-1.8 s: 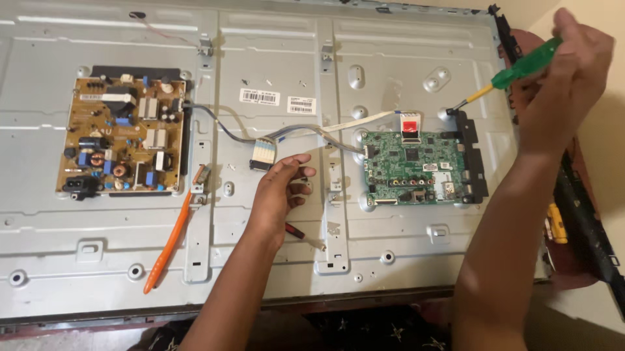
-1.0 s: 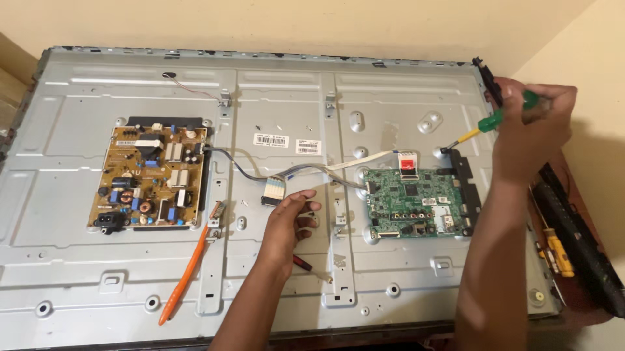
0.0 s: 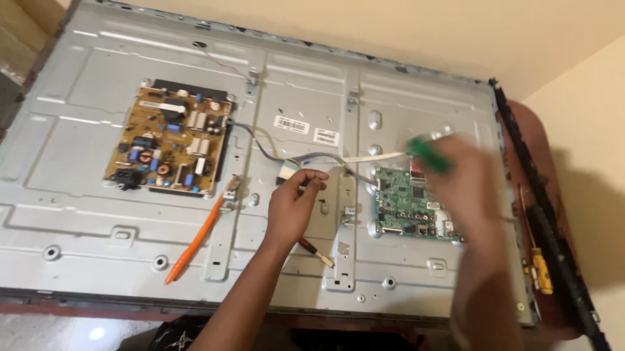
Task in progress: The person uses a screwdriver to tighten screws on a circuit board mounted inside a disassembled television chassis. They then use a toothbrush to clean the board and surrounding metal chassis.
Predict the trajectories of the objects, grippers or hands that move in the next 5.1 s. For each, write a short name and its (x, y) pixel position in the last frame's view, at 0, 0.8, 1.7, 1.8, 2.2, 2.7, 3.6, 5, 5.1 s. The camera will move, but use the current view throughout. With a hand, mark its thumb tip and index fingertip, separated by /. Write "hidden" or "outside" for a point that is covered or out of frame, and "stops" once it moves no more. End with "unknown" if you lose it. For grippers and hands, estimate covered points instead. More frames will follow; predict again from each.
green-handled screwdriver with yellow shaft: (430, 158) (330, 178) (490, 151) (482, 153) (465, 172) (461, 176) (458, 174) (528, 152) (519, 148)
left hand: (315, 182)/(322, 179) (295, 177)/(307, 174) (331, 196)/(339, 197) (332, 197)/(339, 198) (332, 191)/(341, 191) stops
right hand: (416, 163)/(421, 154) (327, 188)/(329, 175) (469, 144)/(476, 139) (460, 149)/(467, 146) (445, 174)/(451, 170) (444, 175)/(450, 171) (444, 173)/(450, 171) (520, 150)/(544, 123) (509, 145)/(536, 124)

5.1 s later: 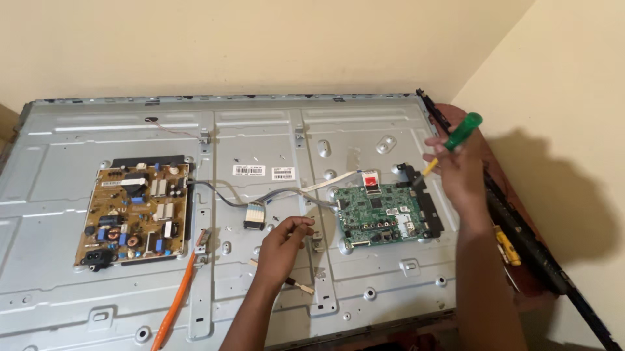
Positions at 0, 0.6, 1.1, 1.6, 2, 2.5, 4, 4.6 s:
green-handled screwdriver with yellow shaft: (447, 148) (427, 151) (426, 151) (428, 152) (431, 151) (431, 150) (427, 154) (424, 154)
right hand: (439, 147)/(453, 126) (414, 149)/(429, 138) (414, 150)/(429, 139) (416, 149)/(433, 136) (426, 148)/(434, 132) (422, 149)/(464, 118) (443, 135)/(446, 120) (428, 141)/(434, 124)

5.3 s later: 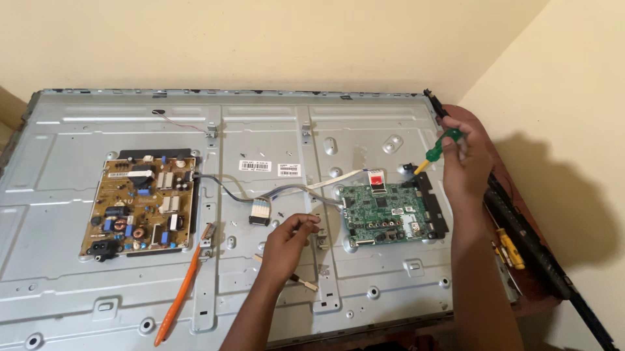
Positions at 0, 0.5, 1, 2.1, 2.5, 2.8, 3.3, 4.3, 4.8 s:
right hand: (442, 136)/(448, 121) (449, 135)/(455, 128) (444, 137)/(453, 123) (446, 132)/(447, 119) (435, 130)/(447, 120) (460, 131)/(460, 110) (446, 126)/(458, 118) (439, 130)/(453, 116) (457, 135)/(453, 112)

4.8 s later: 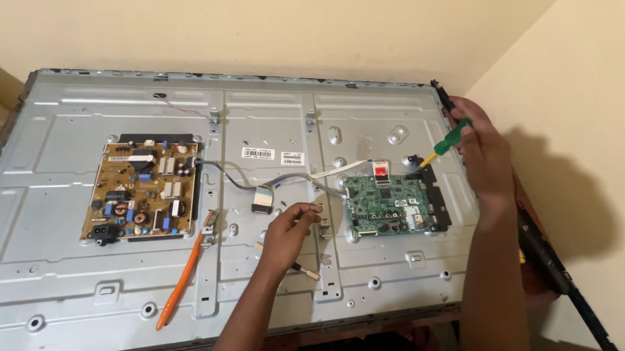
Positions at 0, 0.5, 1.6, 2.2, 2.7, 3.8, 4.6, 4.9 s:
green-handled screwdriver with yellow shaft: (442, 146) (444, 150) (443, 148) (439, 148) (447, 153) (433, 148) (472, 143) (318, 252)
left hand: (311, 213)/(320, 212) (311, 215)/(320, 213) (312, 215)/(320, 213) (311, 216)/(320, 214) (310, 217)/(320, 214) (310, 217)/(319, 215) (301, 217)/(308, 213) (269, 217)/(295, 225)
right hand: (464, 130)/(460, 107) (457, 130)/(464, 108) (462, 124)/(460, 116) (462, 124)/(457, 112) (464, 130)/(470, 117) (447, 130)/(447, 120) (464, 141)/(491, 123) (329, 280)/(316, 280)

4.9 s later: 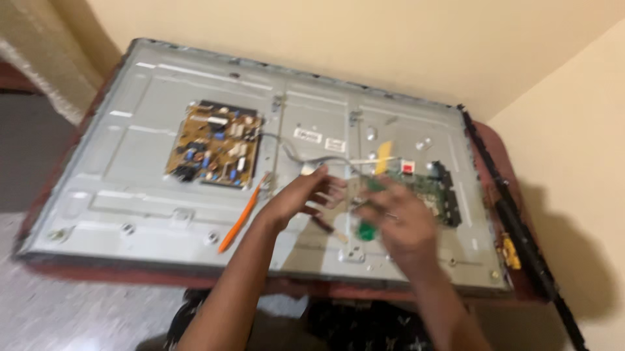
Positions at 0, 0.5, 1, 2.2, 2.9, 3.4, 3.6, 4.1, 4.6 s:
green-handled screwdriver with yellow shaft: (375, 187) (286, 212) (351, 207) (315, 204) (293, 237) (322, 230) (333, 213) (328, 222) (324, 234)
orange toothbrush: (244, 215) (242, 216) (241, 216) (288, 199) (297, 187) (352, 220) (374, 208) (414, 191) (420, 192)
small red and black brush: (323, 225) (323, 225) (323, 225) hidden hidden (335, 212) (339, 200) (337, 210) (347, 225)
left hand: (326, 172)/(342, 186) (286, 199)/(290, 194) (246, 223)/(230, 216) (282, 201)/(296, 205) (301, 207)/(306, 200) (338, 239)/(344, 223) (336, 229)/(348, 213) (323, 228)/(338, 199) (340, 233)/(351, 220)
right hand: (379, 210)/(370, 207) (283, 233)/(292, 190) (338, 221)/(343, 216) (303, 212)/(303, 202) (321, 231)/(318, 211) (347, 226)/(339, 223) (386, 206)/(375, 202) (416, 205)/(416, 186) (423, 204)/(419, 188)

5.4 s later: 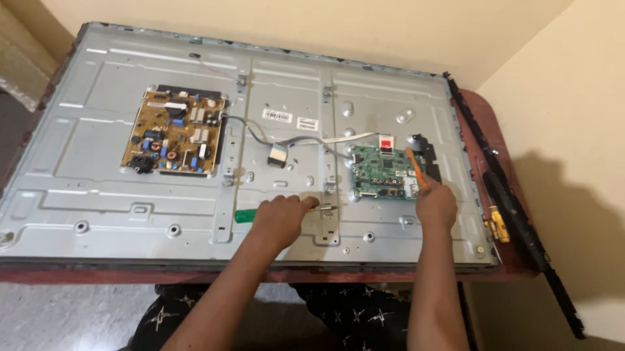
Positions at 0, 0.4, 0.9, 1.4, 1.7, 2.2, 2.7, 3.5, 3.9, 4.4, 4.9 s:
orange toothbrush: (419, 175) (421, 171) (408, 167) (422, 169) (413, 170) (379, 169) (378, 170) (380, 178) (410, 181) (422, 187) (434, 190)
right hand: (421, 188)/(418, 174) (425, 186)/(424, 171) (420, 183)/(417, 168) (424, 185)/(424, 170) (422, 186)/(419, 171) (397, 185)/(388, 170) (392, 186)/(383, 169) (400, 192)/(389, 177) (422, 196)/(417, 181) (427, 201)/(426, 184) (440, 207)/(439, 190)

